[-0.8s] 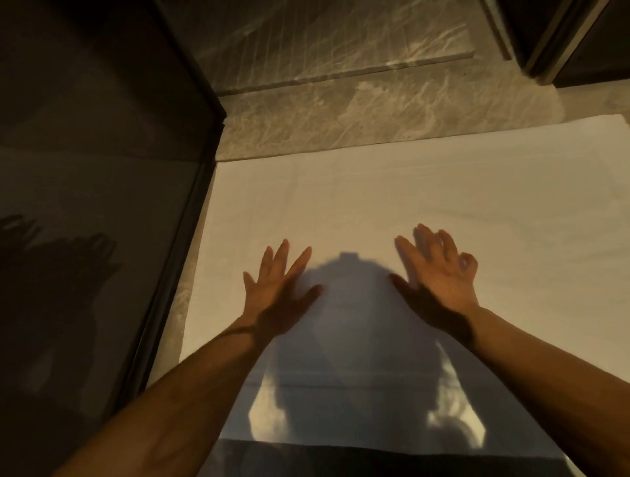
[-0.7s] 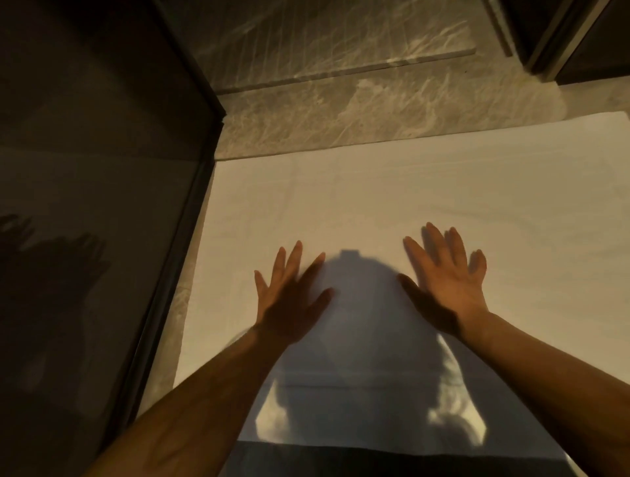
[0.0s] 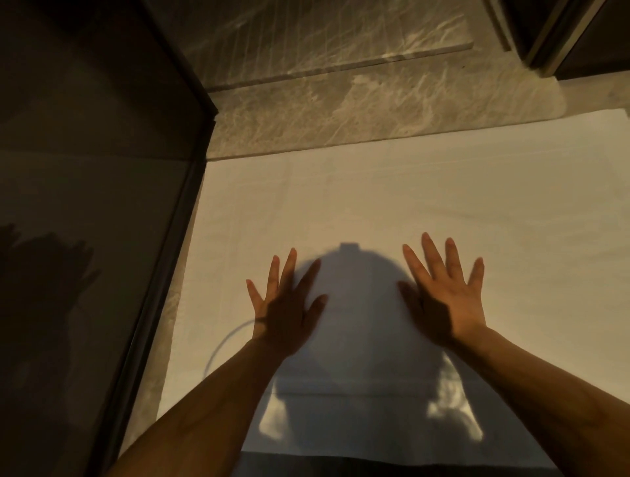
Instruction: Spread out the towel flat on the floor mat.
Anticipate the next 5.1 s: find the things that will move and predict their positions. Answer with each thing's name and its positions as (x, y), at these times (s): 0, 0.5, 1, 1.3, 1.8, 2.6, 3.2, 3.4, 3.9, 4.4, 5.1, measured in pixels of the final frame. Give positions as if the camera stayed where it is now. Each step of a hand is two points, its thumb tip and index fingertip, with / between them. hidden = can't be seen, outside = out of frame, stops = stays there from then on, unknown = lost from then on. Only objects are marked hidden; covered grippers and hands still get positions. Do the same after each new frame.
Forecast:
white towel: (418, 268) (416, 267) (440, 270) (447, 266) (427, 271) (392, 260) (392, 257) (396, 259) (408, 262) (417, 262) (411, 254)
left hand: (323, 295)/(316, 258) (322, 294)/(314, 258) (381, 288)/(375, 252) (426, 250)/(412, 220) (374, 212)/(361, 183) (335, 191)/(321, 162) (333, 193)/(321, 163) (331, 191)/(323, 161) (380, 192)/(376, 162) (471, 176)/(474, 147) (477, 176)/(474, 145)
right hand: (402, 280)/(408, 244) (400, 279)/(406, 242) (535, 287)/(518, 235) (504, 265)/(495, 227) (518, 276)/(509, 234) (337, 181)/(340, 154) (384, 169)/(390, 146) (393, 175)/(401, 151) (459, 157)/(470, 135) (493, 161)/(499, 139) (545, 157)/(554, 130)

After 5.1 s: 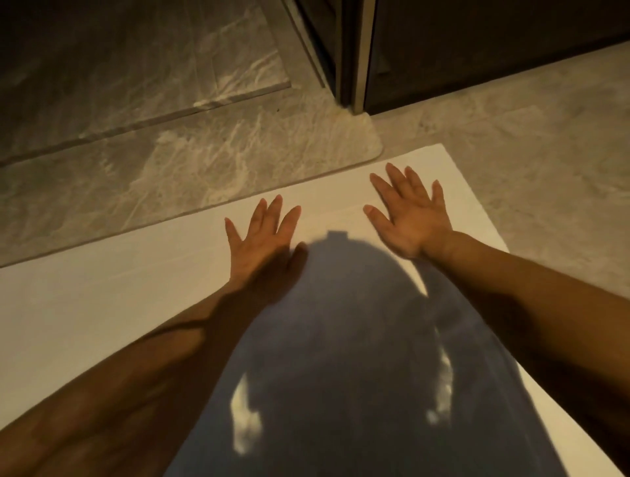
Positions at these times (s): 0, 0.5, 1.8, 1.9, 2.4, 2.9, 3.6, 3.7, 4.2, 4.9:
white towel: (246, 354) (247, 338) (273, 390) (273, 387) (251, 409) (260, 413) (199, 454) (192, 458) outside outside
left hand: (303, 239)/(296, 202) (351, 228)/(351, 199) (442, 350)/(461, 311) (441, 350)/(461, 309) (453, 384)/(460, 328) outside/(206, 418) outside outside outside outside/(10, 465)
right hand: (368, 205)/(373, 172) (398, 179)/(415, 150) (525, 405)/(557, 358) (546, 421)/(580, 375) outside/(616, 428) outside/(288, 409) outside outside outside outside

